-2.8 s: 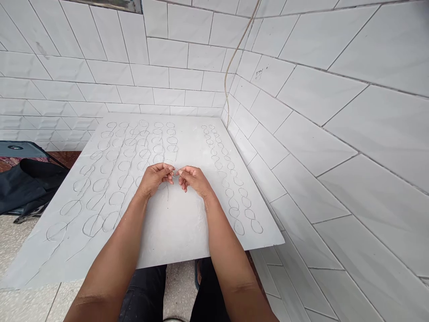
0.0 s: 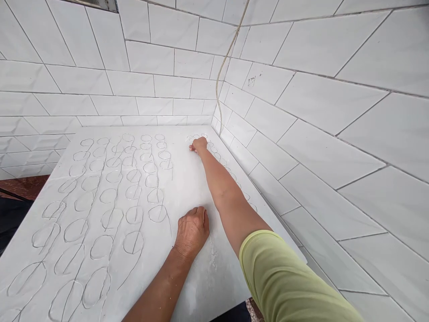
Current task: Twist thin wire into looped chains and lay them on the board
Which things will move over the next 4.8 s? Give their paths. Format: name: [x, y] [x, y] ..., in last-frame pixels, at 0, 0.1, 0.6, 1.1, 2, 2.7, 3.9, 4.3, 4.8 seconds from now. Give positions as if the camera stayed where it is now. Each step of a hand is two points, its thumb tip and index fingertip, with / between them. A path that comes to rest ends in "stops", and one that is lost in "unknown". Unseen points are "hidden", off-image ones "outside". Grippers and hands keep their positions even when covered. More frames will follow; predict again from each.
thin wire loop: [166, 165] [166, 165] [166, 165] [166, 165] [166, 165] [170, 177] [179, 186] [188, 191] [187, 188]
left hand: [203, 213]/[205, 220] [203, 213]/[204, 220] [203, 212]/[203, 218] [202, 212]/[203, 217] [203, 213]/[205, 218] [203, 214]/[204, 216] [204, 214]/[206, 217] [191, 201]/[184, 187] [187, 193]/[188, 192]
right hand: [193, 142]/[192, 142] [193, 142]/[193, 142] [193, 148]/[192, 147] [183, 145]/[189, 138] [178, 152]/[177, 149] [179, 178]/[181, 180] [197, 192]/[195, 194] [202, 194]/[202, 194] [199, 183]/[197, 185]

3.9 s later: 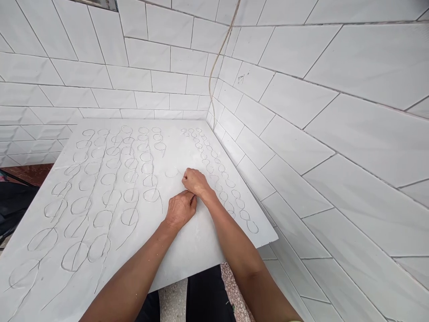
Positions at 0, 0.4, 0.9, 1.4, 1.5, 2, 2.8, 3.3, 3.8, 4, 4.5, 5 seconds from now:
thin wire loop: [172, 174] [179, 177] [178, 174] [179, 178] [180, 177] [178, 181] [172, 179] [175, 181] stops
left hand: [192, 196]/[194, 200] [181, 185]/[175, 173] [177, 177]/[179, 177] [177, 177]/[178, 175] [177, 176]/[178, 175] [176, 176]/[177, 174] [168, 174]/[169, 174] [173, 176]/[174, 176] stops
right hand: [188, 179]/[186, 180] [191, 179]/[190, 180] [188, 169]/[186, 172] [185, 175]/[184, 181] [184, 175]/[184, 181] [182, 175]/[181, 180] [178, 177]/[176, 179] [179, 176]/[178, 178] [177, 178]/[177, 181] [178, 177]/[176, 179] [177, 181]/[172, 181] [180, 175]/[178, 178]

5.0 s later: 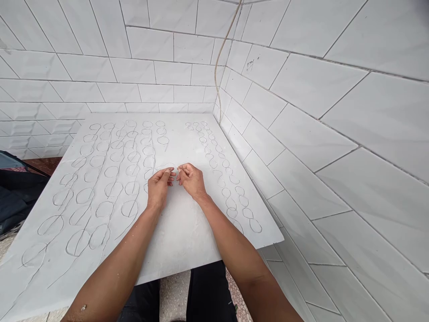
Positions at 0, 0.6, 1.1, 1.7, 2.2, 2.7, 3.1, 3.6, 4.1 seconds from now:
thin wire loop: [176, 174] [176, 175] [175, 176] [180, 178] [183, 184] [183, 186] [186, 183] [184, 176] [184, 178]
left hand: [171, 169]/[174, 169] [174, 171]/[175, 170] [175, 171]/[174, 171] [184, 180]/[181, 184] [187, 188]/[182, 193] [189, 195]/[187, 196] [189, 193]/[187, 195] [185, 188]/[180, 192] [185, 183]/[180, 190]
right hand: [179, 170]/[177, 172] [179, 170]/[178, 173] [177, 172]/[177, 175] [179, 171]/[173, 175] [178, 172]/[175, 181] [176, 177]/[177, 183] [181, 172]/[179, 177] [185, 178]/[183, 173] [181, 175]/[185, 170]

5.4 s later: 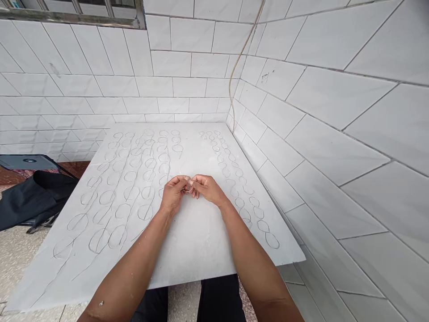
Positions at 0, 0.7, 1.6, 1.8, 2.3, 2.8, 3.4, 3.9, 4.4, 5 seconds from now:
thin wire loop: [190, 182] [189, 179] [185, 176] [186, 176] [184, 174] [184, 178] [183, 184] [181, 186] [183, 183] [182, 180]
left hand: [189, 178]/[189, 181] [185, 173]/[186, 179] [178, 170]/[178, 174] [179, 171]/[178, 176] [176, 170]/[174, 180] [178, 172]/[168, 182] [178, 171]/[172, 180] [184, 179]/[169, 184] [185, 176]/[178, 184] [178, 170]/[181, 171]
right hand: [190, 182]/[191, 189] [192, 180]/[199, 188] [196, 175]/[197, 181] [198, 172]/[198, 179] [197, 174]/[197, 179] [193, 178]/[194, 183] [193, 181]/[189, 183] [192, 183]/[188, 186] [193, 180]/[189, 183] [189, 177]/[186, 182]

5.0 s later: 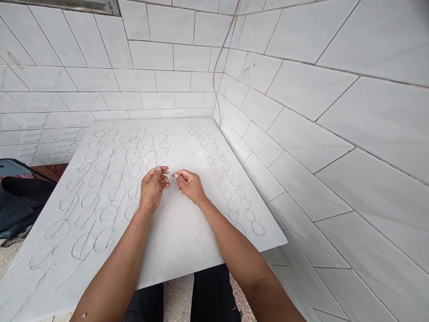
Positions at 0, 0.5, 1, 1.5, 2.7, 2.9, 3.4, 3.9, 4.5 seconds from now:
thin wire loop: [169, 178] [178, 184] [172, 178] [175, 178] [181, 173] stops
left hand: [163, 168]/[167, 169] [175, 176]/[177, 183] [171, 175]/[175, 179] [171, 176]/[176, 177] [177, 174]/[182, 185] [174, 174]/[179, 186] [173, 173]/[176, 187] [167, 170]/[176, 178] [173, 176]/[178, 181]
right hand: [176, 174]/[173, 179] [181, 177]/[180, 178] [172, 175]/[175, 176] [180, 171]/[178, 175] [186, 170]/[186, 173] [185, 170]/[185, 172] [181, 173]/[181, 174] [184, 169]/[184, 171] [183, 169]/[185, 171]

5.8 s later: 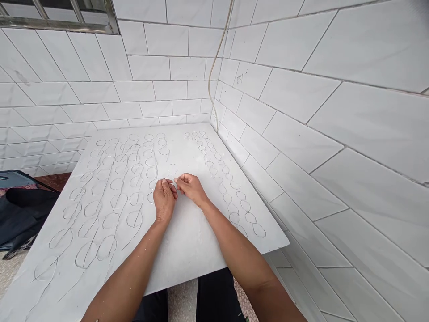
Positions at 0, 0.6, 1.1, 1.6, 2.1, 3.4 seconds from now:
thin wire loop: [176, 179] [184, 166] [193, 143] [191, 145] stops
thin wire loop: [164, 151] [164, 151] [164, 151] [164, 151] [164, 151] [179, 175]
left hand: [166, 179]/[172, 184] [171, 180]/[176, 185] [185, 187]/[188, 193] stops
right hand: [175, 179]/[178, 185] [183, 168]/[183, 173] [195, 148]/[193, 148] unknown

